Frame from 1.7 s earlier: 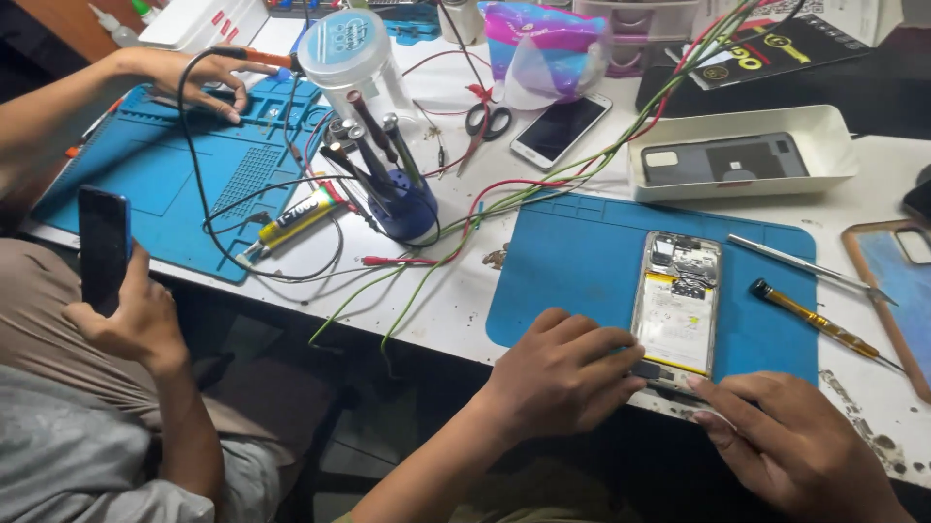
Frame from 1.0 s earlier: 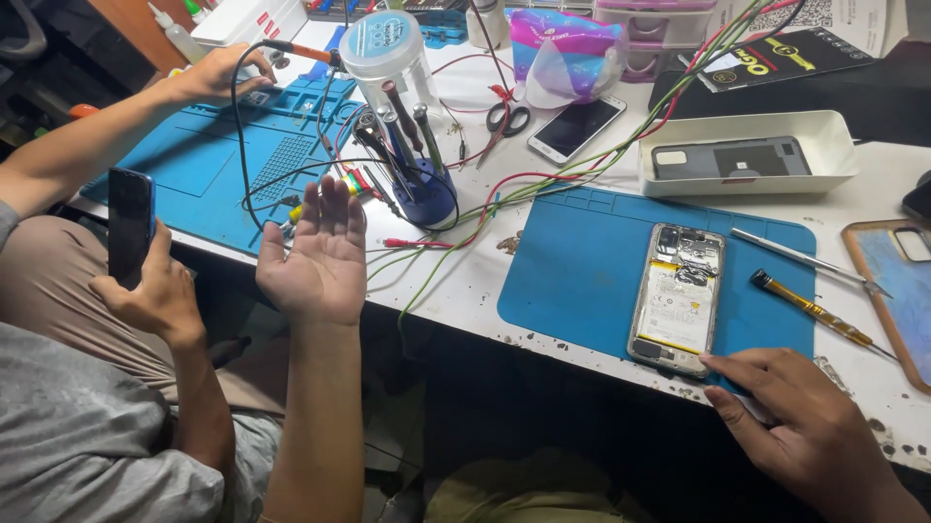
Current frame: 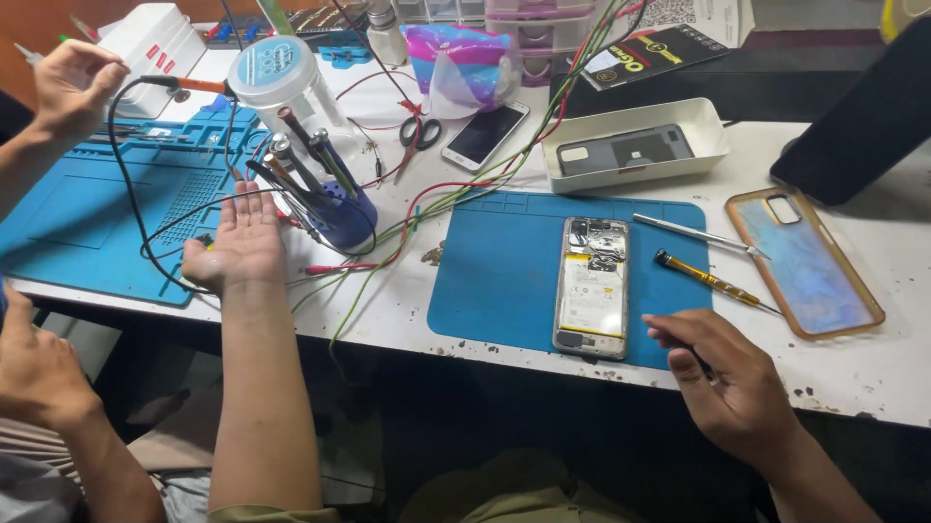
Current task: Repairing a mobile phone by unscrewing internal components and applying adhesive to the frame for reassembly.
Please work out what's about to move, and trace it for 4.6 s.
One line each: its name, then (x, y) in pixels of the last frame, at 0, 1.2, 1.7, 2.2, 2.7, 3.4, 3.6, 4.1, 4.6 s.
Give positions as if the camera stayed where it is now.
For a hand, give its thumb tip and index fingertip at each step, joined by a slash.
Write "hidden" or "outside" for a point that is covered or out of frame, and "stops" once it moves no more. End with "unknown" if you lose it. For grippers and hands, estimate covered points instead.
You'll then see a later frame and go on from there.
left hand: (194, 247)/(230, 200) (201, 278)/(206, 237) (482, 288)/(538, 271) (556, 229)/(628, 216) (587, 178)/(611, 187) (594, 202)/(598, 209) (593, 203)/(597, 212) stops
right hand: (673, 357)/(646, 322) (733, 368)/(697, 341) (572, 395)/(558, 368) (618, 301)/(604, 301) (619, 350)/(606, 348) (612, 345)/(605, 350) (617, 340)/(607, 350) (610, 356)/(602, 352) (620, 374)/(600, 341)

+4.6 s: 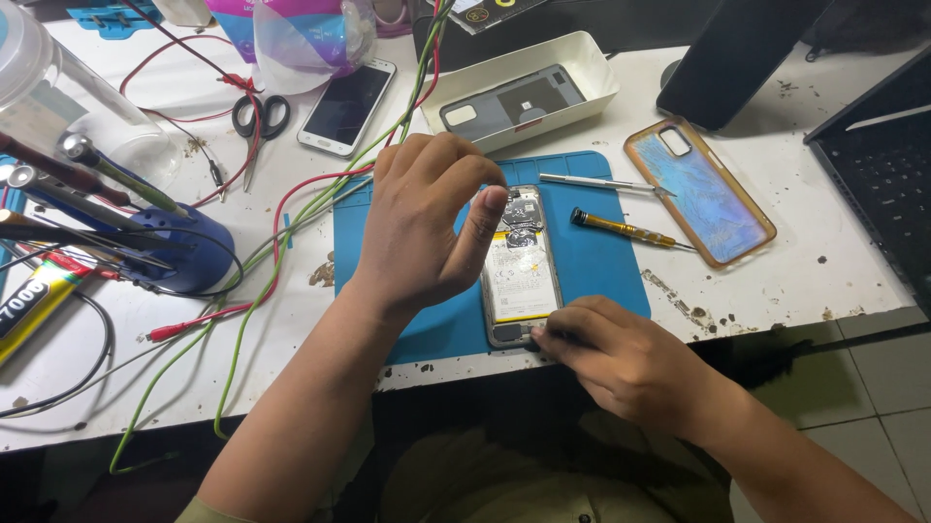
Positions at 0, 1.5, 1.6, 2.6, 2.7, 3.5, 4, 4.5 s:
gold precision screwdriver: (627, 231) (582, 319) (578, 321) (587, 316) (587, 315) (574, 320) (568, 305) (564, 321)
left hand: (497, 192)/(501, 196) (524, 216)/(497, 224) stops
right hand: (563, 358)/(536, 331) (570, 337)/(567, 315) (567, 339)/(562, 316) (575, 338)/(572, 312) (574, 337)/(575, 312) (559, 348)/(567, 296) (562, 334)/(570, 288) (567, 346)/(558, 309)

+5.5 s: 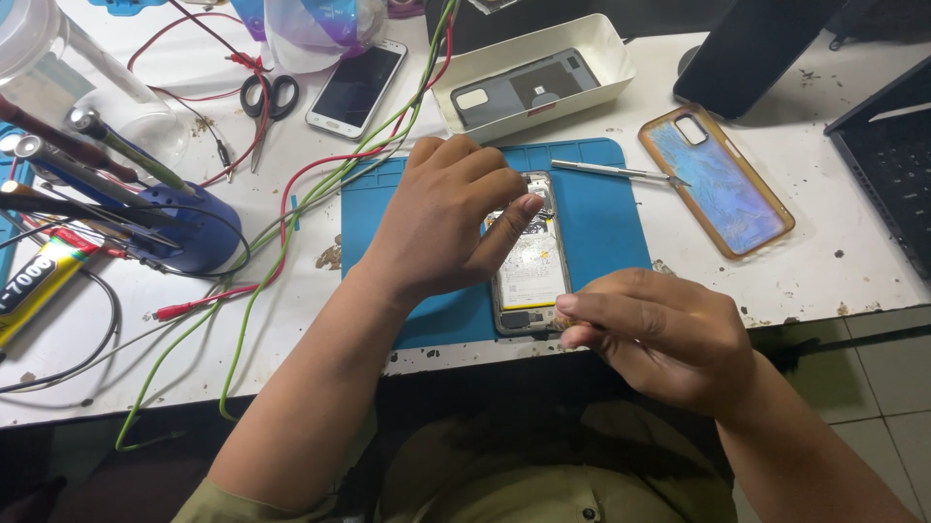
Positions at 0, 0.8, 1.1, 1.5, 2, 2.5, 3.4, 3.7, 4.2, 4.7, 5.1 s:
gold precision screwdriver: (567, 321) (564, 315) (566, 317) (680, 256) (640, 252) stops
left hand: (538, 200)/(508, 213) (537, 201)/(510, 211) (537, 201)/(510, 209) (522, 183)/(506, 199) (494, 182)/(501, 169) (490, 182)/(499, 166) (503, 170)/(504, 169) (516, 206)/(519, 200) (442, 388)/(436, 371) (451, 395)/(441, 396) (452, 391)/(442, 391)
right hand: (576, 328)/(569, 297) (576, 323)/(558, 289) (572, 327)/(559, 284) (658, 273)/(717, 191) (583, 269)/(583, 245) (567, 299)/(568, 255) (551, 303)/(539, 246) (559, 314)/(546, 240) (599, 388)/(593, 372) (658, 335)/(645, 313) (502, 111)/(571, 81)

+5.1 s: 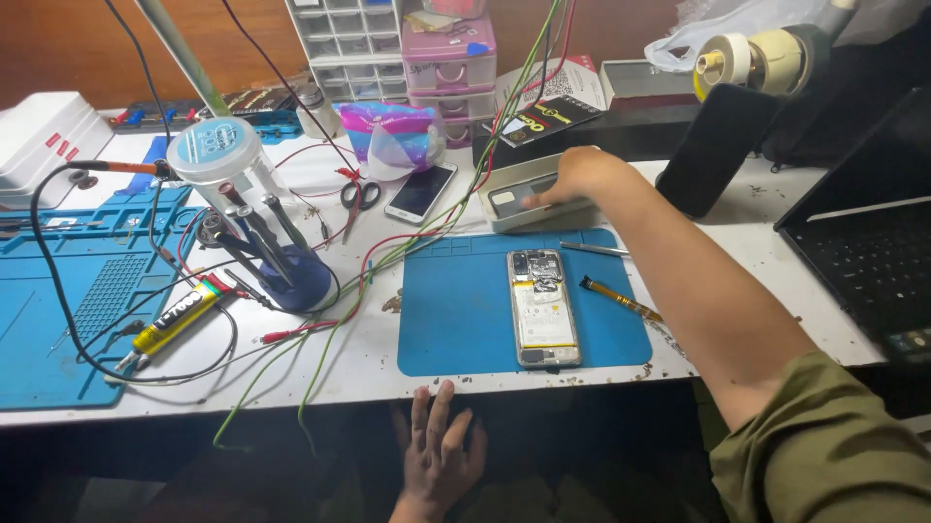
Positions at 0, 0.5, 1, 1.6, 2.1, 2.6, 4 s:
dark phone back cover: (532, 196) (549, 136) (558, 303) (607, 312) (561, 323) (585, 282) (568, 311)
left hand: (476, 422)/(468, 416) (478, 426)/(466, 419) (545, 288)/(548, 290) (568, 302)/(546, 239) (515, 276)/(511, 234) (536, 307)/(538, 274) (535, 323)/(515, 317)
right hand: (522, 205)/(572, 187) (582, 139)/(594, 117) (563, 380)/(565, 377) (681, 320)/(691, 307) (623, 345)/(609, 348) (592, 364)/(596, 290) (642, 315)/(605, 302)

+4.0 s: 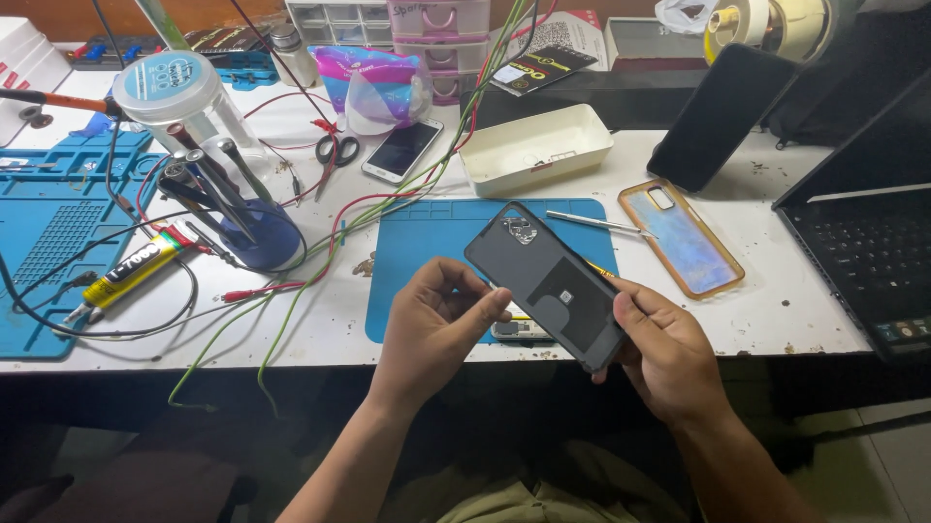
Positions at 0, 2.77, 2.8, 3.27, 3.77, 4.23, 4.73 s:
dark phone back cover: (550, 286) (603, 216) stops
yellow T-7000 glue tube: (134, 269) (134, 269) (134, 269) (134, 269) (137, 264) (127, 273) (133, 294)
left hand: (509, 297)/(489, 289) outside outside outside (133, 316)/(100, 276) (100, 316)/(86, 282) (124, 301)/(72, 289)
right hand: (625, 294)/(587, 278) (750, 291)/(709, 275) (752, 296)/(712, 278) unknown

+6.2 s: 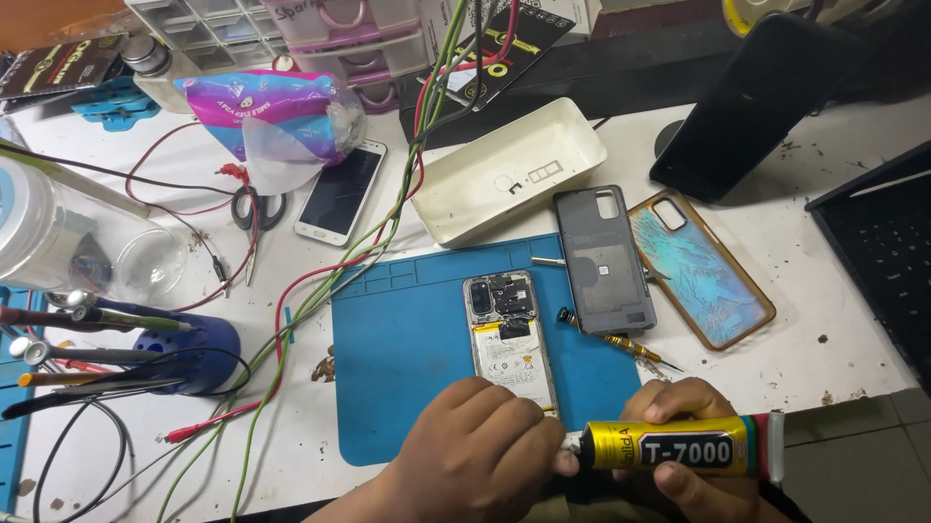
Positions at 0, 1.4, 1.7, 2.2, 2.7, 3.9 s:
yellow T-7000 glue tube: (678, 447) (649, 423) (667, 440) (675, 453) (675, 449) (293, 386)
left hand: (583, 459)/(553, 440) (563, 478)/(541, 458) (563, 485)/(555, 464) (556, 469)/(556, 456) (558, 470)/(550, 452) (272, 427)/(285, 409)
right hand: (661, 468)/(653, 419) (659, 486)/(631, 387) (648, 481)/(641, 419) (620, 490)/(624, 438) (631, 504)/(609, 426) (553, 263)/(560, 255)

